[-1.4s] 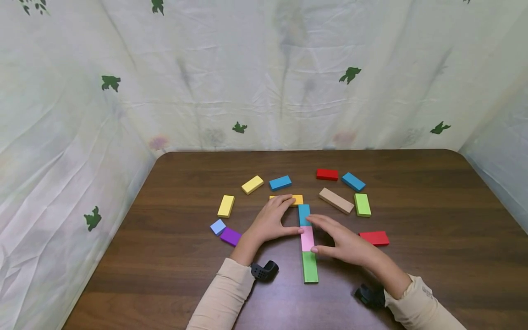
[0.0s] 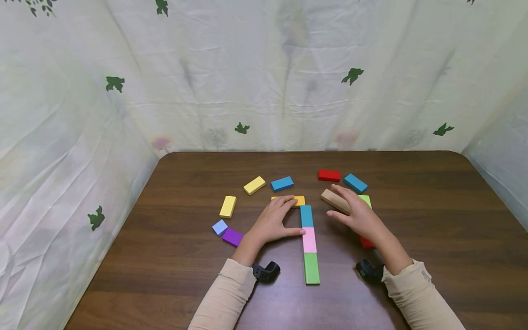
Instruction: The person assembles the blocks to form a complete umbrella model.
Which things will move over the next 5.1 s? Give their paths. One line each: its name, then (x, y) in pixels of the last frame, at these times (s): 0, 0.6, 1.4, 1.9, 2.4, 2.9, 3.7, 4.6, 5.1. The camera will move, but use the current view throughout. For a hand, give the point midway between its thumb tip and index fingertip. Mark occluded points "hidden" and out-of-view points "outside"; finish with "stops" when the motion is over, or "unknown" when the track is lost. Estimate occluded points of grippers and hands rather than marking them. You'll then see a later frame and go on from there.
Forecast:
long tan wooden block: (337, 202) (337, 202) (338, 201) (335, 204) (334, 205) (333, 205) (332, 203) (326, 201) (324, 200)

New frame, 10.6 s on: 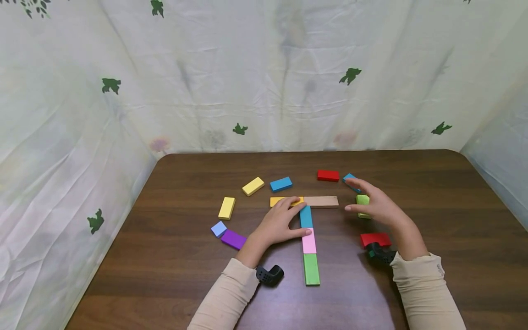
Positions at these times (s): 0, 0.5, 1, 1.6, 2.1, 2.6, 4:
lime green block: (364, 204) (364, 204) (364, 206) (364, 205) (362, 199) (356, 193) (346, 194)
right hand: (337, 194) (350, 197) (353, 202) (353, 203) (351, 198) (345, 193) (337, 194)

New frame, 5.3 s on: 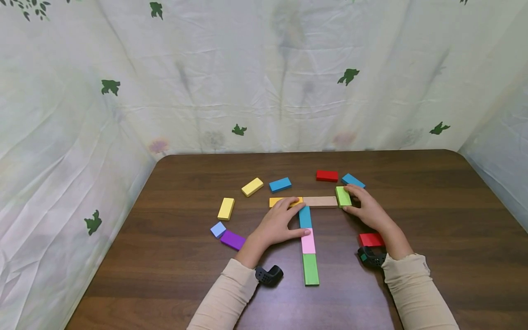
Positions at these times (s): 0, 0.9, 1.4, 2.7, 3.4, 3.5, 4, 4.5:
right hand: (336, 197) (334, 197) (334, 197) (331, 184) (322, 170) stops

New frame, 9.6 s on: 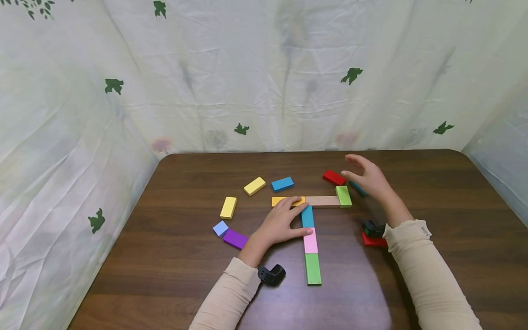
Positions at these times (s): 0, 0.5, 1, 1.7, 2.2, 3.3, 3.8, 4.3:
blue block: (357, 188) (357, 188) (357, 188) (361, 184) (361, 185) (363, 177) (359, 170) (350, 163)
right hand: (335, 165) (345, 170) (352, 175) (355, 183) (355, 185) (359, 179) (355, 172) (346, 166)

